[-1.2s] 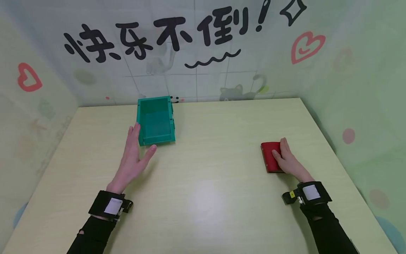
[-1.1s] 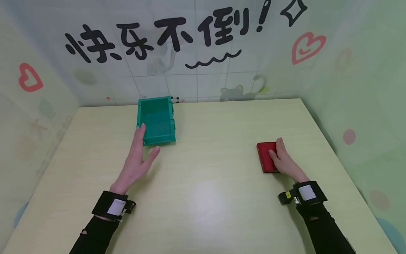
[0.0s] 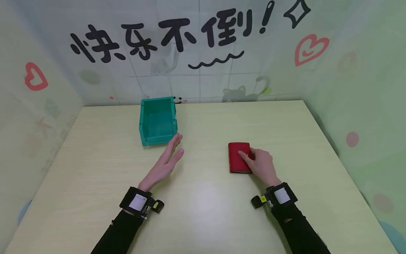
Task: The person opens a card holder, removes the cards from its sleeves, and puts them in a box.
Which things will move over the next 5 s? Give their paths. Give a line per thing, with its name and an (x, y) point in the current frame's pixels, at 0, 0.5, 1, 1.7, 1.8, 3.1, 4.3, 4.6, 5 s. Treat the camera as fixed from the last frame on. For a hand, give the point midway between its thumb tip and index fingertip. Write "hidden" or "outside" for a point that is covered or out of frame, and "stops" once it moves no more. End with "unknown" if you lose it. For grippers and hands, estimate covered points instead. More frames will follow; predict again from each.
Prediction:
red card holder: (240, 157) (219, 161) (214, 161) (210, 160) stops
left hand: (180, 140) (187, 143) (199, 147) (204, 150) (203, 150) (205, 151) (209, 158) (208, 154) (205, 149)
right hand: (240, 156) (222, 156) (218, 159) (215, 158) (215, 158) (216, 156) (222, 159) (224, 155) (221, 154)

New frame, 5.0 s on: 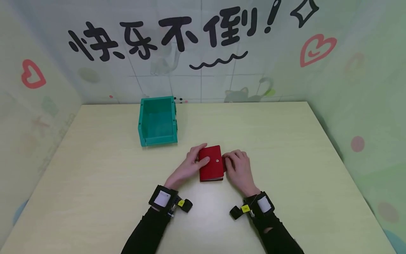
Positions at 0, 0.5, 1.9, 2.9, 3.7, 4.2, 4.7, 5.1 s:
red card holder: (211, 164) (211, 163) (206, 172) stops
red VIP card: hidden hidden (216, 173) (211, 169) (201, 167) (197, 167) (193, 170) (193, 170)
left hand: (205, 151) (202, 146) (194, 156) (206, 168) (200, 162) (197, 161) (188, 157) (186, 158)
right hand: (222, 156) (221, 158) (215, 161) (216, 156) (213, 157) (214, 157) (213, 159) (206, 167)

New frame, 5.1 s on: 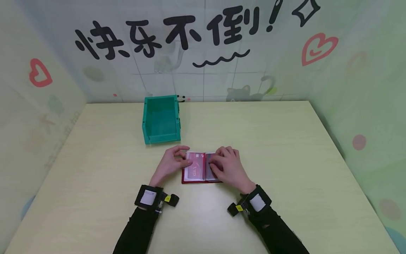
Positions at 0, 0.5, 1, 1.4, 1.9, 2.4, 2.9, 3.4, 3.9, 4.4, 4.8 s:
teal plastic box: (161, 120) (161, 120) (161, 120) (161, 120) (161, 120) (161, 120) (168, 119) (198, 119) (202, 118) stops
red VIP card: (196, 166) (195, 166) (195, 167) (195, 168) (197, 169) (198, 169) (199, 168) (199, 167) (200, 167) (207, 167) (212, 166)
left hand: (188, 154) (187, 156) (185, 157) (186, 159) (187, 159) (172, 146) (155, 126) (182, 125) (187, 148) (190, 157) (191, 158)
right hand: (208, 162) (199, 159) (198, 159) (199, 162) (201, 166) (202, 166) (204, 163) (204, 162) (204, 163) (209, 162) (213, 162)

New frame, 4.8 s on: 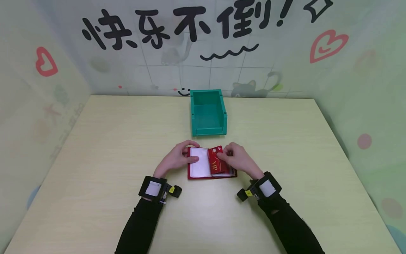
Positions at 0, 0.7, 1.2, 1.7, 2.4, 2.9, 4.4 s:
red VIP card: (218, 160) (219, 121) (210, 117) (206, 121) stops
red VIP card: hidden (221, 163) (221, 163) (221, 163) (221, 163) (221, 163) (212, 160)
right hand: (218, 156) (219, 120) (208, 113) (204, 118) (207, 138) (218, 155) (212, 149)

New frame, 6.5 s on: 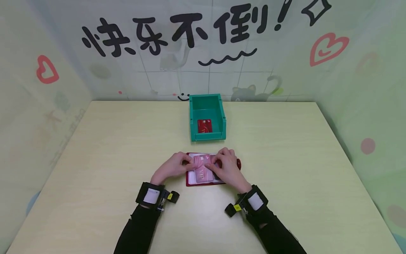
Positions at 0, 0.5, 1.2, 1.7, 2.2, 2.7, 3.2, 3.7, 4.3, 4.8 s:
red VIP card: (204, 169) (204, 168) (203, 168) (203, 168) (203, 167) (203, 167) (203, 167) (205, 167) (216, 160) (211, 125)
right hand: (206, 164) (208, 162) (208, 162) (208, 163) (208, 162) (207, 162) (207, 163) (207, 164) (217, 154) (210, 120)

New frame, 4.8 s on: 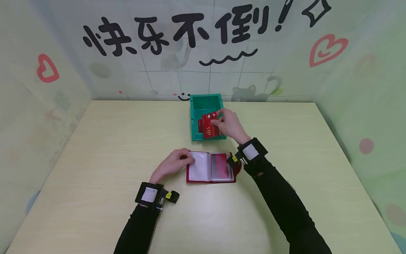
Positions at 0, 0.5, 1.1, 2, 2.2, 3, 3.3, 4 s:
left hand: (191, 160) (191, 160) (191, 160) (191, 160) (191, 160) (205, 156) (213, 153) (210, 149)
right hand: (210, 120) (205, 114) (203, 119) (203, 121) (204, 123) (219, 157) (219, 156) (217, 151)

